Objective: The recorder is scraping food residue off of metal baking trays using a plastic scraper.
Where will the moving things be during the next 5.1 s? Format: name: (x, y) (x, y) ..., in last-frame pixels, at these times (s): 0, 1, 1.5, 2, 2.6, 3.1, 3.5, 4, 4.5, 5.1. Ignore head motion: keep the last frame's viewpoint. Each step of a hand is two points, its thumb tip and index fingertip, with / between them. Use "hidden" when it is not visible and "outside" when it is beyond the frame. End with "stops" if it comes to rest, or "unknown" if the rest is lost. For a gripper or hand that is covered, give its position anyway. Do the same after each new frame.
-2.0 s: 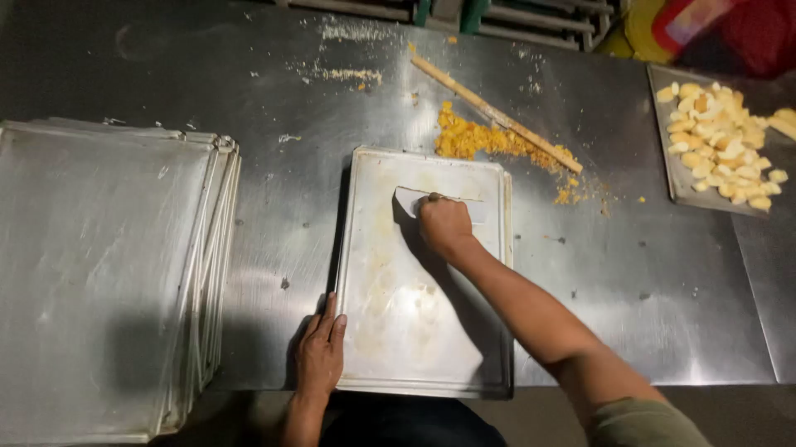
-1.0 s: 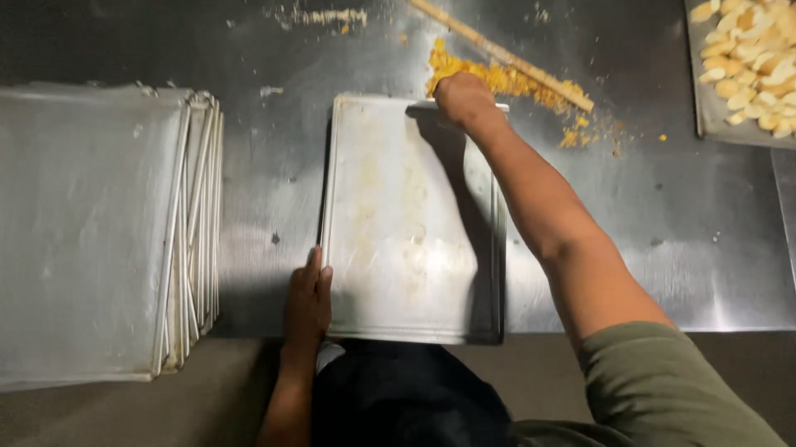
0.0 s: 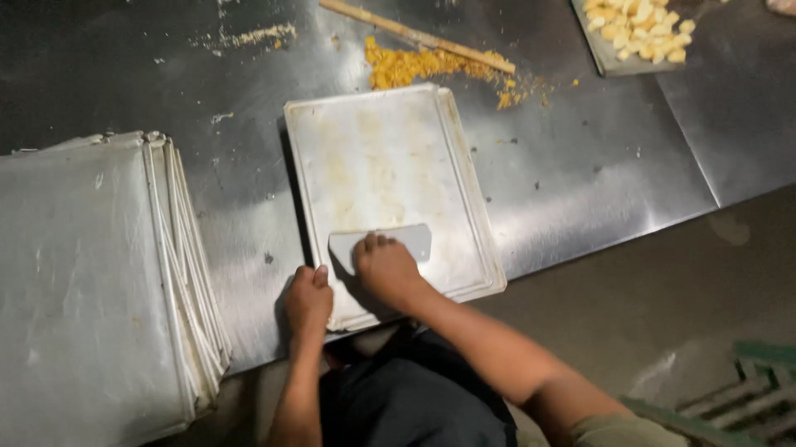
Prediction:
white plastic scraper: (383, 246) (597, 150) (541, 208) (416, 281) (414, 160) (397, 252) (401, 273) (417, 285) (419, 256) (411, 199)
metal baking tray with faint yellow spots: (388, 205) (376, 149) (32, 333) (40, 299) stops
left hand: (324, 268)/(316, 280) (310, 280)/(289, 267) outside (155, 292)/(141, 280) (322, 267)/(294, 248) (316, 264)/(293, 247) (309, 262)/(282, 247) (314, 268)/(290, 249) (317, 269)/(296, 250) (306, 270)/(292, 253)
right hand: (360, 267)/(367, 254) (596, 163)/(613, 145) (561, 234)/(547, 204) (415, 301)/(395, 280) (407, 174)/(405, 165) (381, 265)/(388, 237) (394, 299)/(388, 261) (427, 298)/(413, 276) (426, 260)/(418, 249) (434, 195)/(410, 184)

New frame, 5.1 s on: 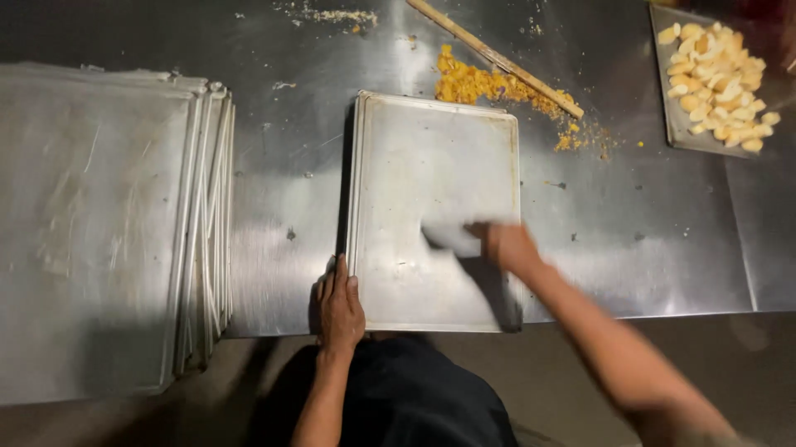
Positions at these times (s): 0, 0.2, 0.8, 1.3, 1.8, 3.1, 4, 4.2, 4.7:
white plastic scraper: (463, 238) (417, 340) (404, 233) (518, 268) (618, 177) (452, 291) (443, 102) (441, 156) (407, 129)
metal baking tray: (437, 214) (437, 214) (437, 214) (452, 238) (552, 208) (42, 220) stops
left hand: (353, 277)/(342, 255) (343, 280)/(346, 258) (354, 291)/(346, 270) (378, 270)/(346, 286) (523, 214)/(510, 218) unknown
right hand: (486, 242)/(466, 224) (423, 360)/(399, 325) (405, 238)/(403, 233) (525, 277)/(515, 258) (611, 192)/(619, 179) (462, 313)/(438, 281) (460, 123)/(447, 108) (459, 170)/(441, 150) (421, 140)/(413, 132)

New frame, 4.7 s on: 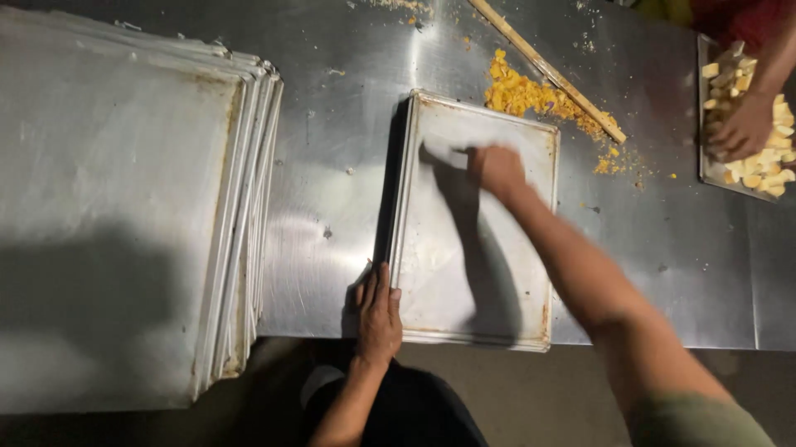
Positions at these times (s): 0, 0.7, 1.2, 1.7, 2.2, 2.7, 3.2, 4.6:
white plastic scraper: (460, 155) (443, 203) (482, 346) (526, 150) (571, 309) (669, 215) (666, 332) (452, 105)
metal baking tray with browned corners: (475, 221) (475, 221) (475, 221) (475, 221) (506, 265) (650, 251) (138, 176) (75, 181)
left hand: (396, 289)/(384, 264) (389, 294)/(383, 269) (391, 301)/(373, 275) (389, 315)/(371, 289) (471, 309)/(454, 309) (649, 272)/(657, 261) outside (363, 283)/(357, 262)
right hand: (474, 169)/(466, 158) (451, 216)/(447, 206) (482, 364)/(461, 323) (535, 161)/(533, 152) (584, 315)/(572, 288) (674, 225)/(690, 213) (643, 322)/(655, 311) (459, 128)/(458, 127)

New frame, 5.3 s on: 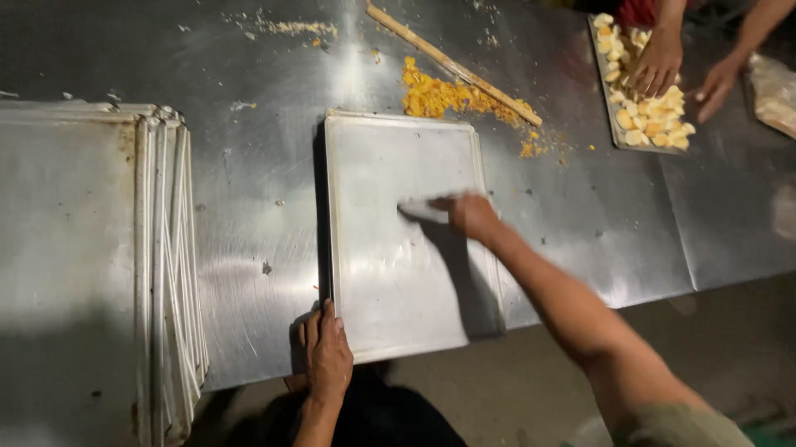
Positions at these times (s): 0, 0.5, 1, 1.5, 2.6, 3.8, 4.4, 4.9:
white plastic scraper: (435, 209) (468, 355) (433, 152) (450, 249) (416, 160) (630, 272) (440, 338) (446, 328)
dented metal baking tray: (410, 236) (410, 236) (410, 236) (410, 236) (410, 236) (226, 208) (19, 288) (11, 304)
left hand: (340, 323)/(332, 305) (344, 320)/(334, 303) (340, 324)/(329, 305) (352, 330)/(339, 312) (349, 323)/(342, 316) outside/(60, 438) outside (182, 336)/(164, 325)
right hand: (452, 220)/(430, 202) (467, 362)/(448, 335) (447, 174)/(446, 172) (464, 260)/(443, 238) (428, 160)/(431, 158) (628, 278)/(645, 263) (463, 346)/(438, 329) (458, 344)/(438, 320)

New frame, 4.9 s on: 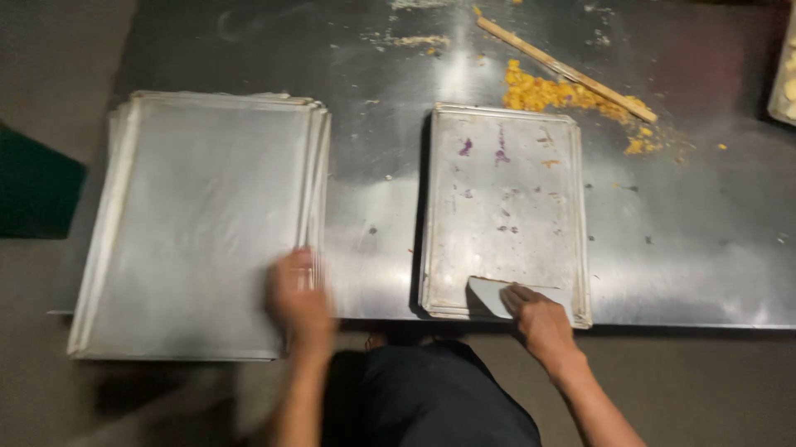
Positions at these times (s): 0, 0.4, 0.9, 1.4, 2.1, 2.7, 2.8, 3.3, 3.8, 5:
white plastic scraper: (512, 299) (526, 270) (514, 201) (520, 128) (457, 183) (458, 263) (453, 197) (506, 304) (520, 298) (571, 91)
metal baking tray with purple specks: (504, 215) (504, 215) (504, 215) (504, 215) (504, 215) (504, 215) (504, 215) (504, 215) (504, 215) (656, 201)
left hand: (309, 262)/(298, 252) (427, 273)/(414, 259) (423, 269)/(409, 255) (424, 272)/(411, 255) (418, 269)/(406, 254) (413, 273)/(406, 258) (410, 273)/(402, 258) (410, 272)/(409, 261) (417, 277)/(410, 272) (599, 241)/(590, 236)
right hand: (523, 315)/(506, 291) (537, 278)/(518, 260) (533, 216)/(517, 195) (538, 138)/(530, 131) (468, 195)/(466, 190) (469, 267)/(460, 255) (465, 203)/(467, 202) (514, 317)/(481, 291) (529, 322)/(503, 285) (579, 103)/(581, 92)

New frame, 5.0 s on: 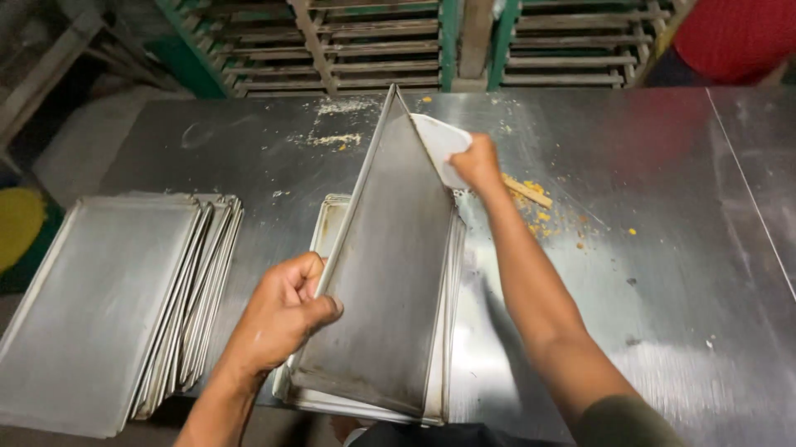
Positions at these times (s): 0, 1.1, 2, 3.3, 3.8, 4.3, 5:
white plastic scraper: (444, 149) (578, 241) (407, 321) (376, 339) (335, 211) (321, 289) (354, 353)
metal baking tray with purple specks: (379, 267) (285, 285) (61, 281) outside stops
left hand: (336, 304)/(306, 300) (207, 300)/(219, 277) outside (288, 306)/(280, 286) (269, 307)/(270, 293) (267, 305)/(269, 292) (278, 306)/(271, 290)
right hand: (451, 160)/(456, 149) (580, 249)/(591, 239) (417, 340)/(405, 303) (373, 353)/(365, 324) (327, 222)/(331, 223) (304, 294)/(310, 291) (353, 353)/(350, 334)

